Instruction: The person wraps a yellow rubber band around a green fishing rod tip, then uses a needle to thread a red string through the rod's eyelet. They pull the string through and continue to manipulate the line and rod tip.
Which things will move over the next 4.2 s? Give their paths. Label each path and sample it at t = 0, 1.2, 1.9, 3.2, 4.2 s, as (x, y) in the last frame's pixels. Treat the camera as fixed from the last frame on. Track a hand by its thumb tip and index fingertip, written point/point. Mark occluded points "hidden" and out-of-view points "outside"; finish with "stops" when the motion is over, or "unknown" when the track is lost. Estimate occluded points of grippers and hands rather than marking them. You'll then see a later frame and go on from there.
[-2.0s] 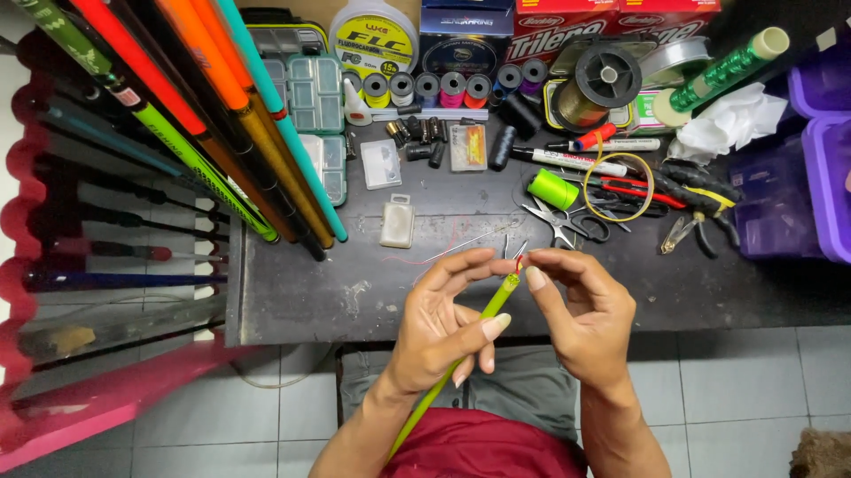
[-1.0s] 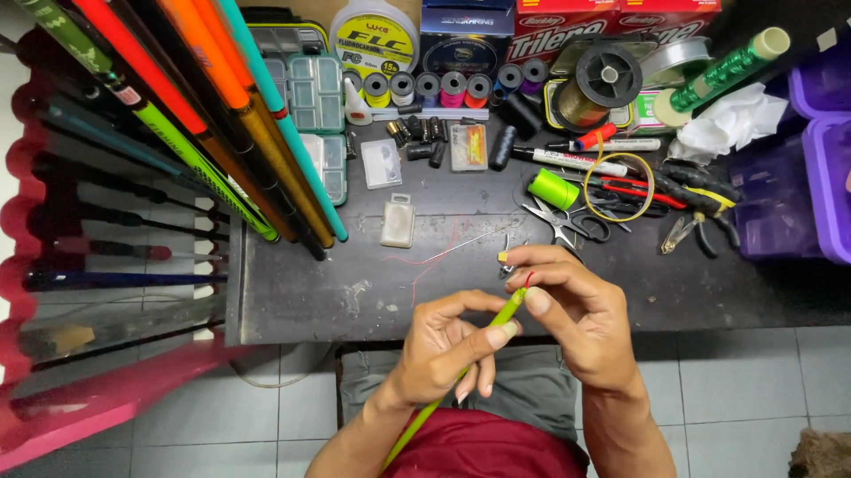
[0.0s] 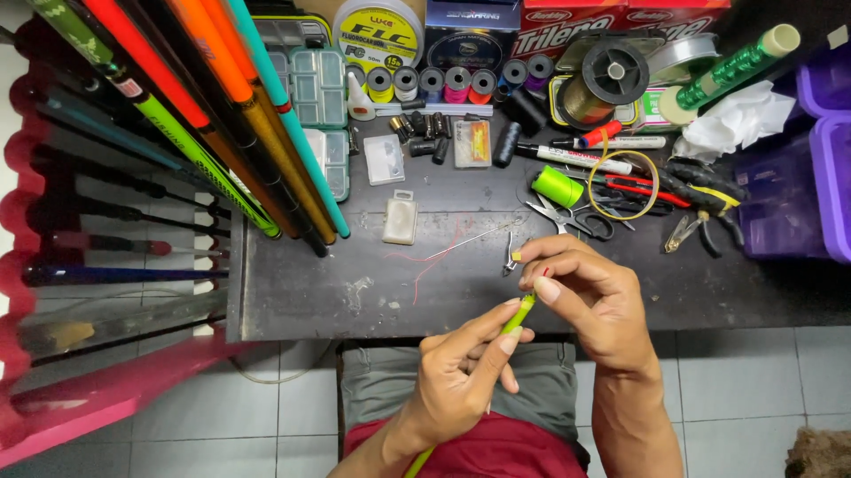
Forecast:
green fishing rod tip with red string: (476, 381) (484, 386) (466, 358) stops
small yellow tape piece: (516, 255) (540, 241) (550, 274) (518, 274) (516, 274)
left hand: (509, 342)/(517, 304) (534, 366)/(492, 368) (506, 310)/(504, 285) (498, 305)/(498, 282) (499, 304)/(496, 277)
right hand: (536, 283)/(532, 291) (573, 277)/(566, 285) (592, 303)/(592, 262) (557, 304)/(571, 271) (562, 306)/(572, 270)

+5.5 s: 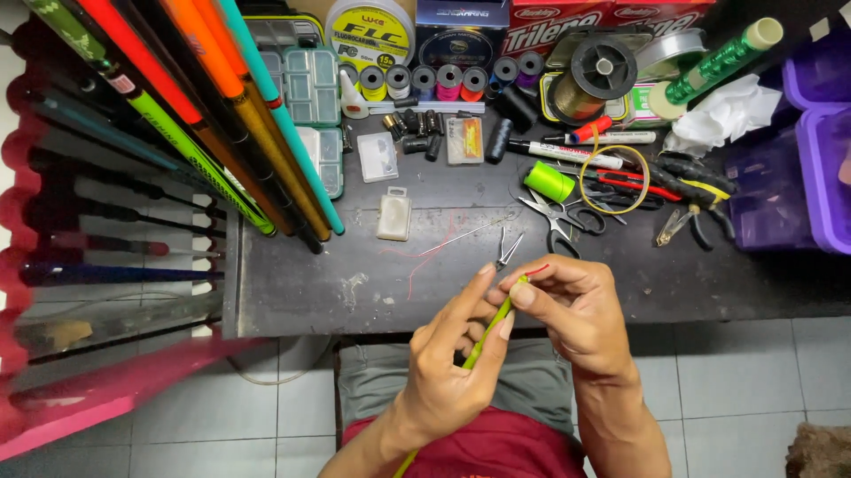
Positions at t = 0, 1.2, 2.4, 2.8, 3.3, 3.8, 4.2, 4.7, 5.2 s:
green fishing rod tip with red string: (467, 365) (467, 361) (451, 372) (450, 369) (448, 370) (444, 373) (439, 371) (450, 357) (455, 356)
small yellow tape piece: hidden hidden hidden hidden hidden hidden (541, 274) (496, 285) (499, 283)
left hand: (504, 322)/(486, 272) (503, 319)/(496, 271) (498, 296)/(499, 294) (494, 294)/(495, 293) (493, 294)/(494, 293) (490, 299)/(490, 286) (486, 302)/(487, 291) (481, 303)/(481, 279) (486, 306)/(489, 281)
right hand: (512, 290)/(506, 285) (527, 277)/(516, 273) outside/(831, 77) unknown

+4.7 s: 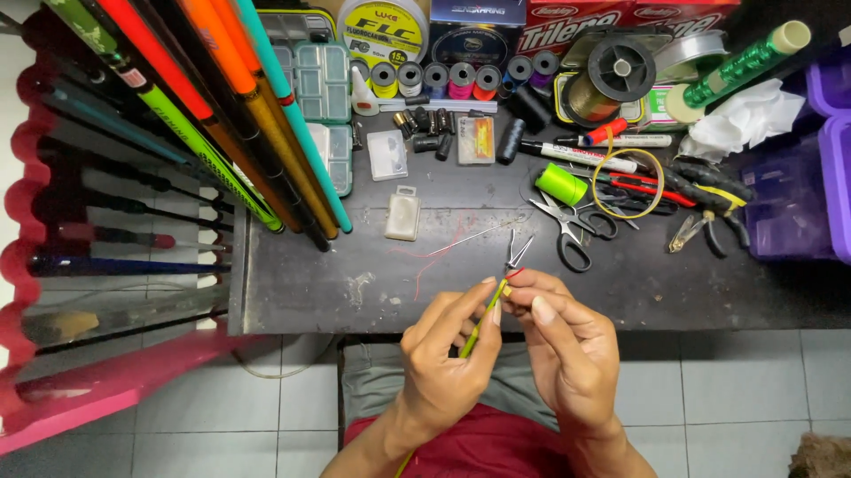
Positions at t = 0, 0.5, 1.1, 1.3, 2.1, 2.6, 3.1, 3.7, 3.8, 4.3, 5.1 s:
green fishing rod tip with red string: (459, 364) (465, 363) (466, 358) (468, 360) (478, 371) (476, 370) (471, 388) (473, 375) (470, 375) (455, 380) (460, 380)
left hand: (492, 309)/(493, 284) (497, 313)/(501, 287) (495, 309)/(506, 286) (496, 310)/(505, 288) (514, 322)/(501, 283) (515, 327)/(503, 283) (516, 389)/(513, 340) (496, 378)/(492, 375) (499, 367)/(500, 359) (492, 331)/(510, 328) (494, 329)/(513, 297)
right hand: (539, 309)/(513, 297) (540, 305)/(515, 296) (540, 304)/(515, 295) (545, 296)/(527, 286) (521, 303)/(516, 307) (523, 298)/(515, 303) (539, 296)/(542, 300) (545, 280)/(546, 284) (542, 282)/(543, 284) (526, 288)/(510, 291) (534, 289)/(518, 290)

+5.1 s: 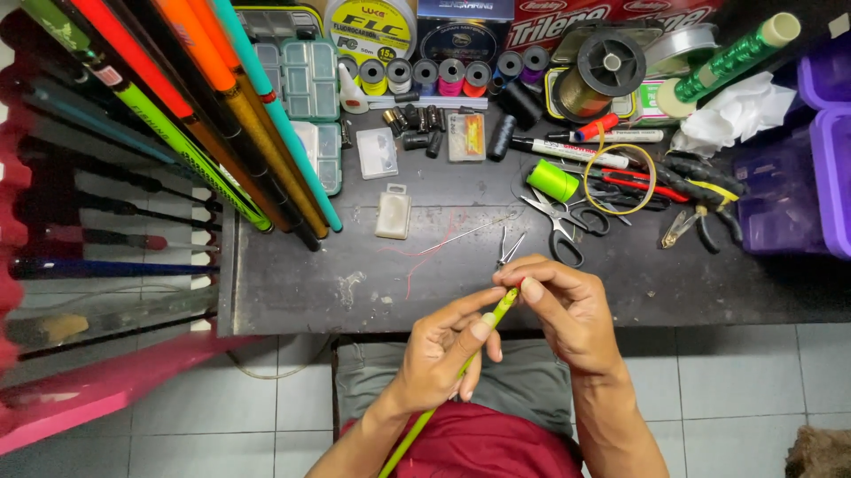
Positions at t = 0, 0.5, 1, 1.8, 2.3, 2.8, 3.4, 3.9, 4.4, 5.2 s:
green fishing rod tip with red string: (449, 377) (452, 384) (456, 380) (429, 367) (427, 365) (422, 364) (402, 355) (414, 355) stops
left hand: (483, 326)/(503, 293) (496, 334)/(513, 294) (497, 333)/(511, 290) (461, 301)/(470, 273) (462, 301)/(471, 274) (454, 299)/(461, 282) (427, 288)/(444, 285) (439, 290)/(454, 288) stops

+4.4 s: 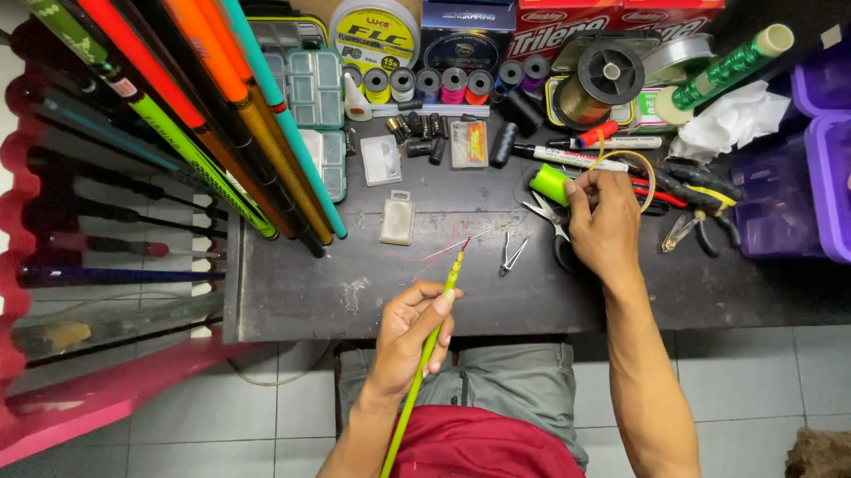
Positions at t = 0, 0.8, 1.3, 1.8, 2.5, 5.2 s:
green fishing rod tip with red string: (423, 361) (420, 363) (420, 361) (420, 362) (433, 376) (425, 370)
thin black thread: hidden hidden (537, 176) (529, 223) (499, 306) (473, 281)
left hand: (449, 300)/(461, 297) (449, 302)/(461, 297) (446, 299)/(458, 296) (448, 302)/(460, 297) (482, 333)/(498, 320) (472, 315)/(474, 325)
right hand: (572, 188)/(578, 190) (527, 219)/(512, 194) (578, 160)/(576, 155) (572, 230)/(569, 197) (560, 306)/(525, 286) (559, 465)/(544, 467)

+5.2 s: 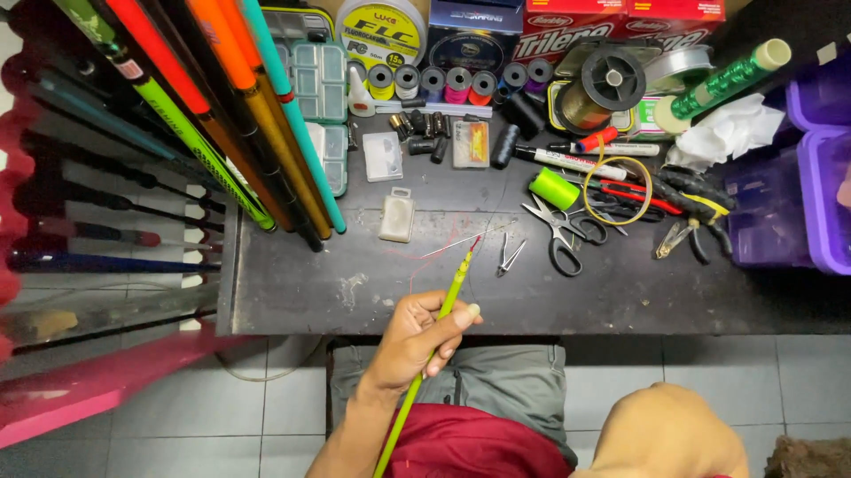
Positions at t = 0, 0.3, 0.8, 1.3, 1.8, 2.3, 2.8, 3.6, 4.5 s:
green fishing rod tip with red string: (423, 365) (423, 365) (430, 359) (417, 355) (423, 334) (426, 305) (423, 296) (452, 339) (452, 349)
thin black thread: (472, 279) (472, 280) (475, 275) (473, 276) (491, 273) (513, 238) (503, 247) (503, 290) (501, 291)
left hand: (472, 312)/(473, 322) (471, 313)/(477, 327) (474, 313)/(478, 326) (459, 317)/(463, 333) (476, 283)/(481, 296) (488, 239)/(487, 257) (481, 244)/(474, 261) (490, 301)/(487, 276) (487, 309)/(464, 268)
right hand: (552, 463)/(537, 465) (542, 413)/(526, 419) (505, 433)/(487, 440) (444, 414)/(472, 389) (510, 286)/(477, 250) (539, 236)/(527, 222) (523, 258)/(517, 268) (518, 303)/(517, 291) (510, 297)/(510, 298)

